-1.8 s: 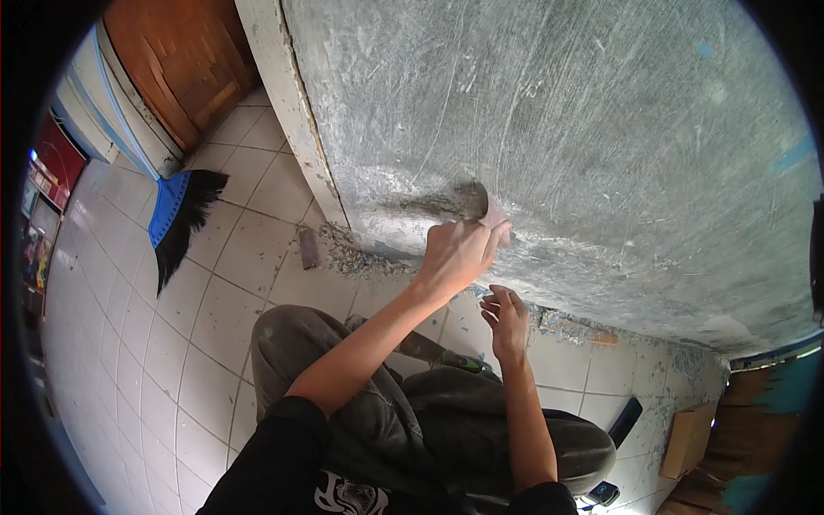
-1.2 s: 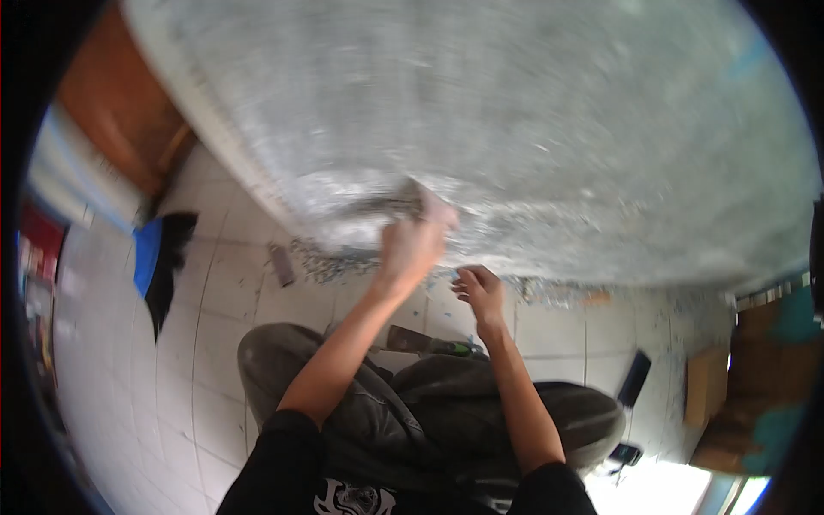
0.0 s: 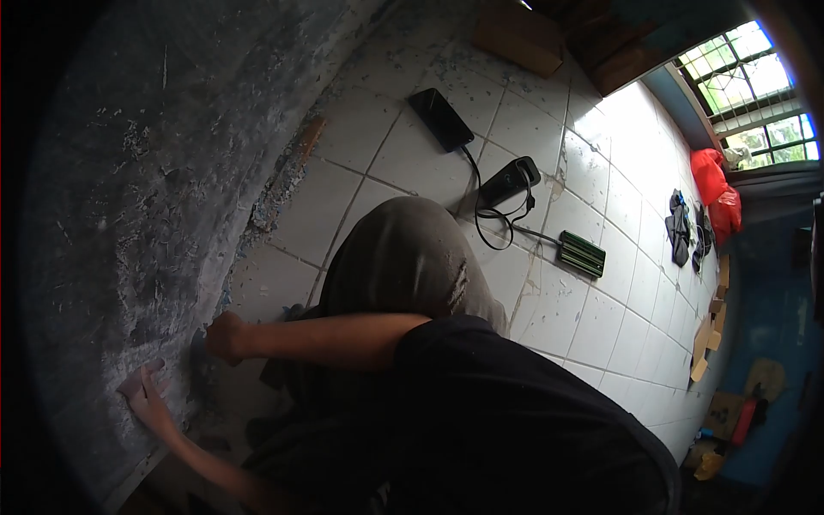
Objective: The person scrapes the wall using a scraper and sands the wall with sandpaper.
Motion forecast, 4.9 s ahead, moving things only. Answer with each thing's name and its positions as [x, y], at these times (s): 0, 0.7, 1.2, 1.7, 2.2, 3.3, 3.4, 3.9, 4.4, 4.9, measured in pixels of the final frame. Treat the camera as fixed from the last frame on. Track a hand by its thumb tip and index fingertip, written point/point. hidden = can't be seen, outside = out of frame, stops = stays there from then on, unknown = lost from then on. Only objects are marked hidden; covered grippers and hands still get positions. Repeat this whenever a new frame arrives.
folded sandpaper sheet: [139, 379] [159, 387] [142, 401] [173, 397] [120, 432] [123, 407] [120, 391] [104, 371] [105, 358] [139, 349]
left hand: [150, 364]/[156, 367] [158, 378]/[154, 376] [153, 390]/[148, 388] [179, 384]/[172, 385] [120, 419]/[111, 417] [131, 409]/[114, 406] [131, 405]/[113, 396] [110, 410]/[95, 385] [140, 358]/[106, 364] [174, 344]/[132, 353]
right hand: [234, 356]/[227, 350] [243, 356]/[232, 341] [240, 357]/[232, 343] [231, 358]/[226, 341] [227, 354]/[224, 341] [214, 343]/[212, 334] [213, 343]/[212, 333] [217, 336]/[217, 325] [238, 336]/[232, 321] [244, 340]/[240, 328]

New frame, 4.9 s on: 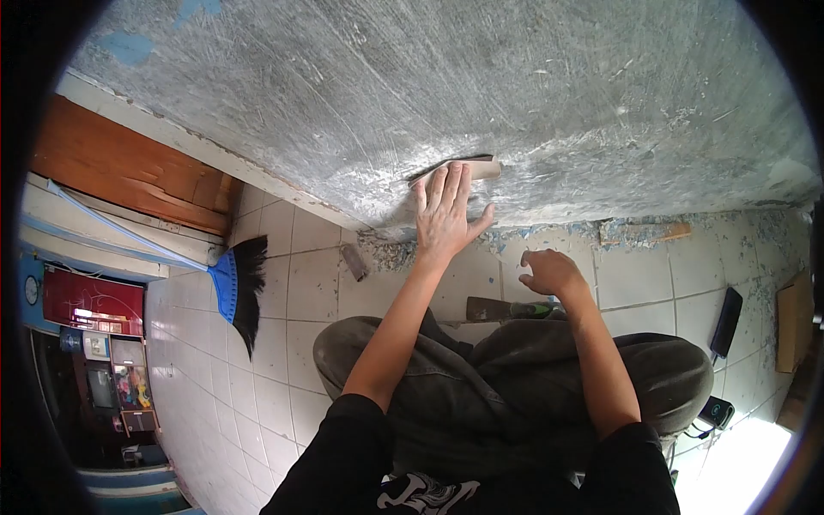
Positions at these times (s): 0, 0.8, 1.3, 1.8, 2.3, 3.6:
folded sandpaper sheet: [463, 170] [443, 167] [406, 220] [363, 240] [364, 243] [365, 252]
left hand: [490, 209]/[458, 163] [466, 195]/[436, 160] [406, 249]/[411, 215] [377, 271]/[359, 246] [381, 275]/[360, 248] [387, 267]/[372, 269]

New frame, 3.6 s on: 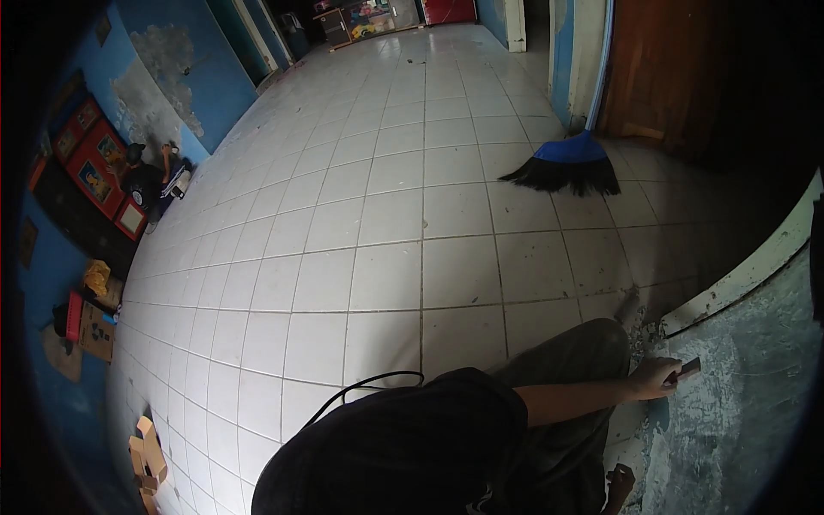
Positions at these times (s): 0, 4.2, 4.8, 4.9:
folded sandpaper sheet: [685, 370] hidden [747, 366] [728, 379]
left hand: [672, 386]/[673, 375] [668, 319]/[666, 320] [749, 370]/[745, 368] [734, 380]/[728, 377]

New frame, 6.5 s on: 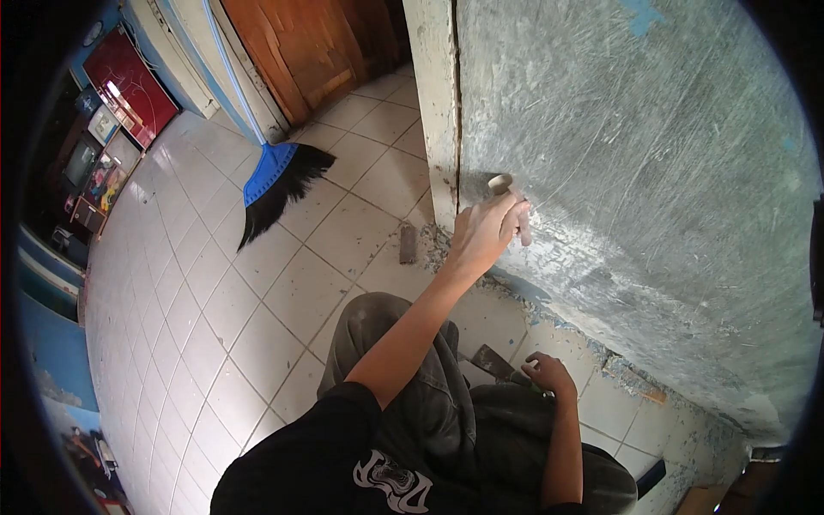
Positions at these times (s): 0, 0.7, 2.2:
folded sandpaper sheet: [516, 206] [514, 192] [506, 190]

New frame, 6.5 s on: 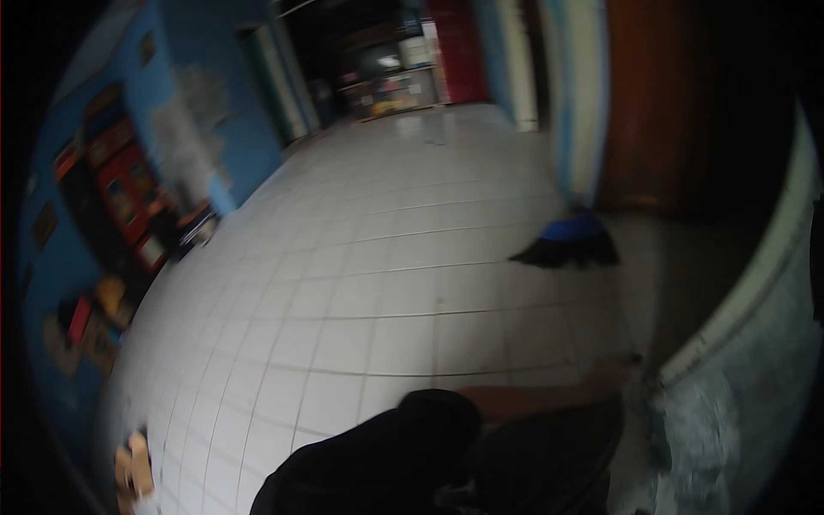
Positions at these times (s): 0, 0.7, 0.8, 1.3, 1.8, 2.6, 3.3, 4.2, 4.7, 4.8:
folded sandpaper sheet: hidden [746, 352] [728, 365] [687, 398] [706, 398] [690, 404] [700, 402] [693, 399] [701, 399] [688, 403]
left hand: [629, 375]/[635, 361] [741, 373]/[734, 373] [725, 382]/[719, 381] [685, 401]/[678, 407] [709, 397]/[701, 404] [693, 403]/[686, 408] [699, 400]/[694, 407] [687, 404]/[682, 409] [699, 398]/[692, 404] [690, 402]/[683, 407]

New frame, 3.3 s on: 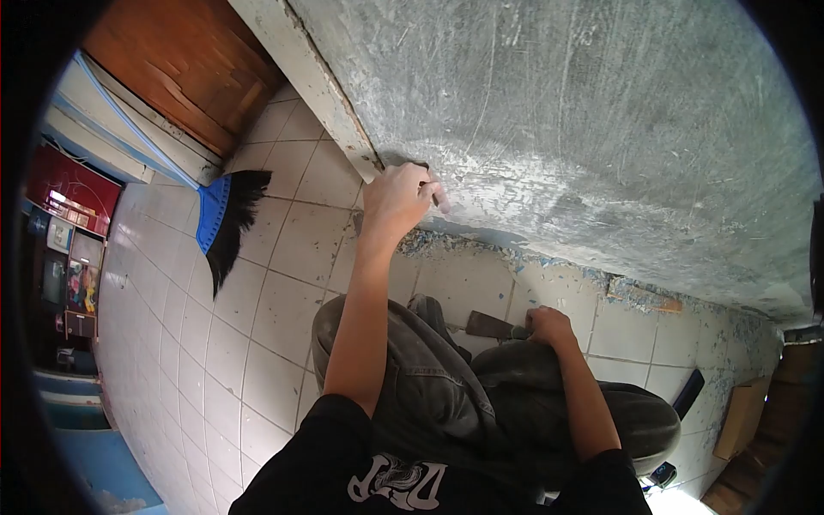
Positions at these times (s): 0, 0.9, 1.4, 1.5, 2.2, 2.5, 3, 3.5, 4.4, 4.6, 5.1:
folded sandpaper sheet: [434, 188] [428, 190] [434, 182] [430, 198] [435, 201] [435, 196] [443, 198] [478, 275] [458, 222] [417, 202] [388, 211]
curled sandpaper piece: [359, 224] [359, 224] [359, 224] [359, 224] [359, 224] [359, 224] [359, 224] [359, 224] [347, 239] [392, 243] [463, 235]
left hand: [428, 189]/[436, 200] [429, 201]/[431, 211] [429, 186]/[431, 199] [430, 196]/[431, 208] [436, 197]/[432, 210] [432, 195]/[432, 204] [445, 201]/[441, 210] [486, 268]/[477, 265] [453, 228]/[451, 235] [413, 207]/[417, 212] [386, 197]/[384, 198]
right hand: [530, 341]/[532, 324] [521, 328]/[526, 316] [523, 329]/[527, 317] [521, 328]/[525, 316] [522, 326]/[527, 313] [521, 325]/[527, 312] [523, 325]/[527, 313] [484, 301]/[480, 291] [358, 246]/[363, 232] [395, 249]/[403, 239] [484, 240]/[479, 232]

